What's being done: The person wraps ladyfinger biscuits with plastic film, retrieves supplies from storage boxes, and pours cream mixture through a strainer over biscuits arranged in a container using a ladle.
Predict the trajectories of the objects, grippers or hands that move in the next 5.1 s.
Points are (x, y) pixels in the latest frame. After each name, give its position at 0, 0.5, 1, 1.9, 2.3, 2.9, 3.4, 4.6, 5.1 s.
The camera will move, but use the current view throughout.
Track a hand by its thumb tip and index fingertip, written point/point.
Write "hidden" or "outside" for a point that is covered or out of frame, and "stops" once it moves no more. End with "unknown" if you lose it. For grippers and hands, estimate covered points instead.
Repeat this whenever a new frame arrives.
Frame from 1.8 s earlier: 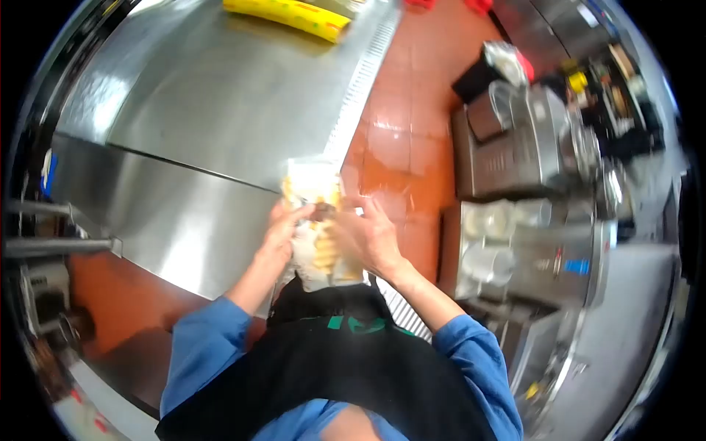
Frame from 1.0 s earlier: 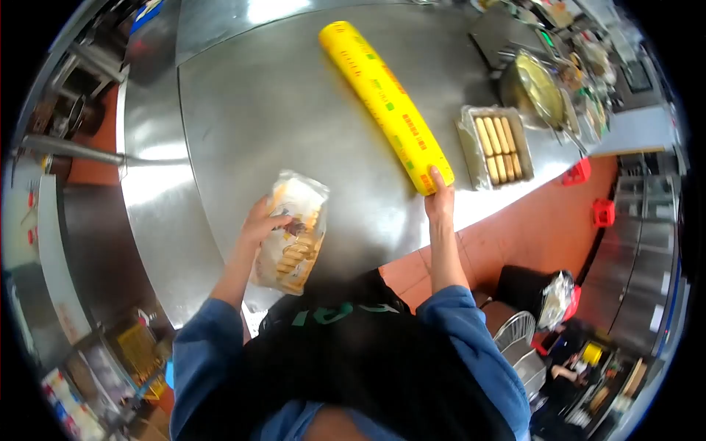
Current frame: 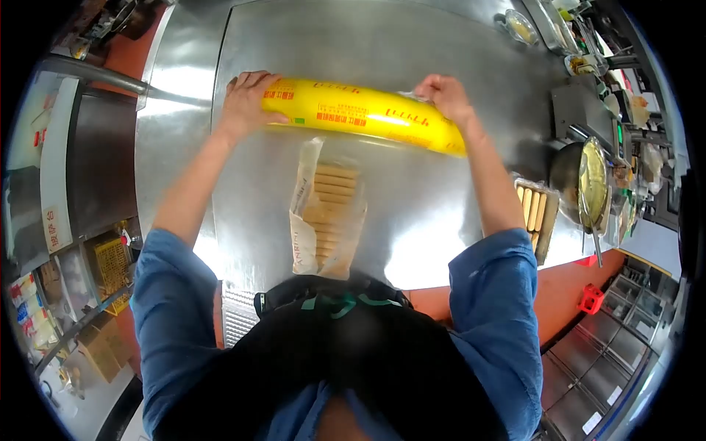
yellow roll of plastic film: (355, 110) (339, 113) (343, 115) (346, 130) (352, 133) (376, 138) (373, 140) (396, 147) (383, 133)
left hand: (278, 117)/(278, 75) (321, 111)/(317, 80) (412, 131)/(404, 123) (318, 83)/(310, 80) (292, 111)/(288, 95) (366, 149)/(366, 130) (366, 147)/(367, 131) (370, 132)/(373, 128) (352, 154)/(360, 145)
right hand: (417, 85)/(419, 88) (451, 80)/(448, 82) (455, 104)/(450, 112) (453, 144)/(445, 153) (449, 143)/(445, 150) (446, 151)/(440, 159) stops

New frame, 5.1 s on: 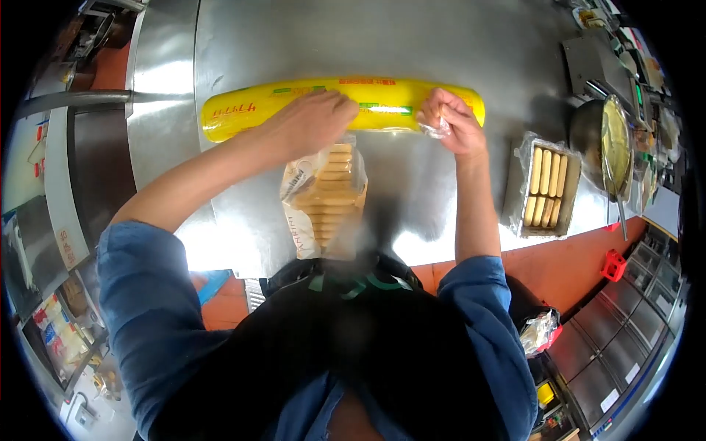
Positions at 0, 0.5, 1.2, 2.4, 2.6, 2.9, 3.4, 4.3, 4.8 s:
yellow roll of plastic film: (349, 100) (344, 105) (323, 114) (313, 110) (309, 111) (312, 110) (314, 114) (321, 112) (329, 109)
left hand: (335, 127)/(343, 115) (303, 113)/(298, 86) (268, 123)/(275, 108) (286, 100)/(284, 93) (285, 121)/(282, 114) (272, 128)/(270, 123) (234, 131)/(235, 118) (235, 123)/(232, 122) (250, 125)/(250, 116)
right hand: (445, 106)/(439, 116) (445, 109)/(440, 119) (331, 94)/(327, 83) (309, 95)/(317, 85) (322, 111)/(330, 98) (340, 114)/(344, 110) (331, 109)/(338, 117) (341, 88)/(345, 96) (403, 105)/(416, 84)

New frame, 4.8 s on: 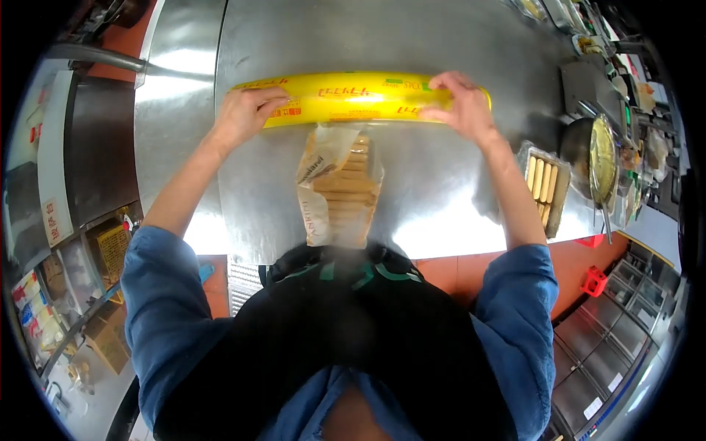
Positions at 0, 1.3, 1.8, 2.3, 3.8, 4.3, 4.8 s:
yellow roll of plastic film: (362, 97) (361, 86) (363, 92) (368, 86) (358, 85) (362, 49) (354, 46)
plastic packet of ladyfinger biscuits: (340, 186) (326, 168) (374, 170) (352, 159) stops
left hand: (283, 101)/(283, 93) (284, 68)/(283, 64) (285, 80)/(282, 75) (285, 67)/(280, 66) (274, 68)/(275, 66) (229, 23)/(234, 17) outside
right hand: (426, 103)/(439, 87) (303, 188)/(318, 156) (368, 177)/(374, 145) (484, 107)/(501, 109) (447, 56)/(442, 59) (503, 12)/(502, 20) outside

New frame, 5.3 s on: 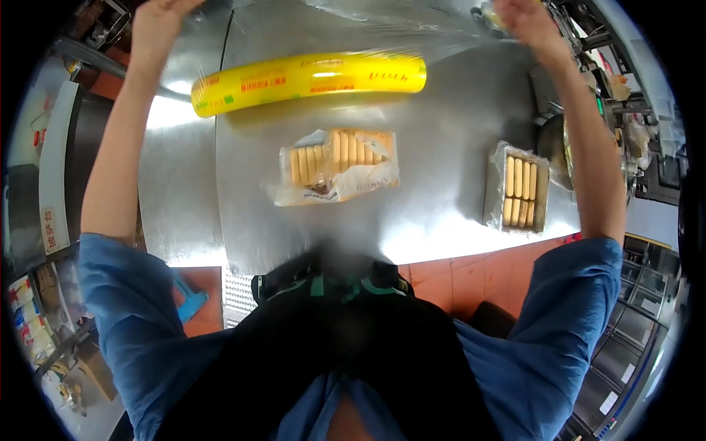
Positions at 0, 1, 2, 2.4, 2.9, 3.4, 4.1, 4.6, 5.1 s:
yellow roll of plastic film: (311, 75) (326, 54) (333, 115) (333, 115) (333, 115) (333, 115) (318, 148) (343, 175) (328, 174)
plastic packet of ladyfinger biscuits: (338, 165) (338, 165) (338, 165) (337, 174) (335, 137) (330, 182) (328, 187) (315, 214) (302, 218)
left hand: outside outside (267, 206)/(265, 208) (279, 172)/(281, 167) (298, 143)/(291, 126) (260, 161)/(284, 164) (262, 201)/(268, 177) (285, 181)/(288, 174) (290, 202)/(289, 185)
right hand: (500, 10)/(500, 13) outside (441, 200)/(447, 210) (386, 156)/(383, 152) (377, 154)/(382, 124) (370, 210)/(369, 178) (384, 223)/(379, 186) (353, 261)/(351, 233) (310, 189)/(307, 137)

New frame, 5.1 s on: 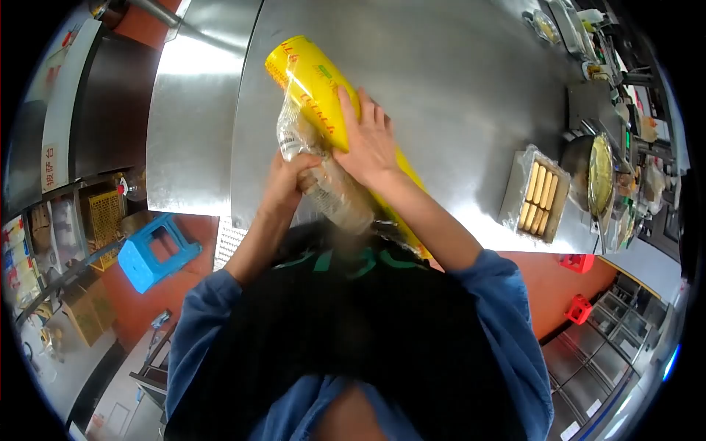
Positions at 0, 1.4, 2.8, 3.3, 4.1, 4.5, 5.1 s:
yellow roll of plastic film: (355, 138) (350, 153) (338, 132) (325, 127) (349, 140) (357, 143) (310, 163)
plastic packet of ladyfinger biscuits: (325, 176) (299, 182) (298, 189) (285, 179) (286, 168) (291, 164) (253, 173)
left hand: (313, 157)/(314, 140) (273, 171)/(287, 159) (274, 191)/(280, 166) (252, 186)/(259, 154) (245, 158)/(267, 135) (248, 148)/(274, 124) (216, 143)/(240, 134)
right hand: (337, 148)/(345, 93) (341, 183)/(367, 142) (317, 150)/(322, 102) (316, 149)/(306, 105) (429, 213)/(453, 173) (441, 221)/(452, 172) (346, 219)/(357, 169)

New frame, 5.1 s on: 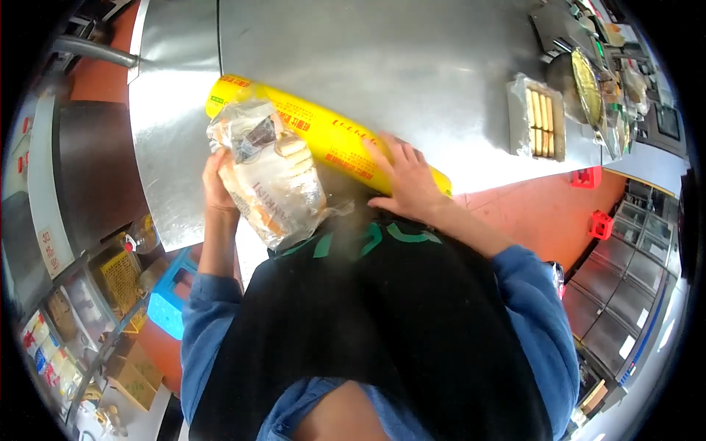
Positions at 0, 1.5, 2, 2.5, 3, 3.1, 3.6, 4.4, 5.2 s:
yellow roll of plastic film: (333, 138) (355, 165) (355, 147) (379, 106) (399, 108) (417, 97) (443, 57) stops
plastic packet of ladyfinger biscuits: (268, 173) (159, 247) (167, 285) (224, 284) (170, 288) (126, 294) (106, 279) (59, 167) hidden
left hand: (222, 152)/(244, 137) (128, 269)/(132, 233) (136, 309)/(135, 277) (191, 302)/(195, 272) (144, 312)/(145, 280) (113, 324)/(114, 296) (98, 307)/(100, 286) (55, 191)/(59, 173) unknown
right hand: (380, 187)/(379, 132) (415, 180)/(394, 146) (416, 156)/(394, 123) (346, 163)/(294, 141) (352, 156)/(316, 135) (367, 144)/(338, 118) (128, 251)/(93, 225) (55, 136)/(62, 135) unknown

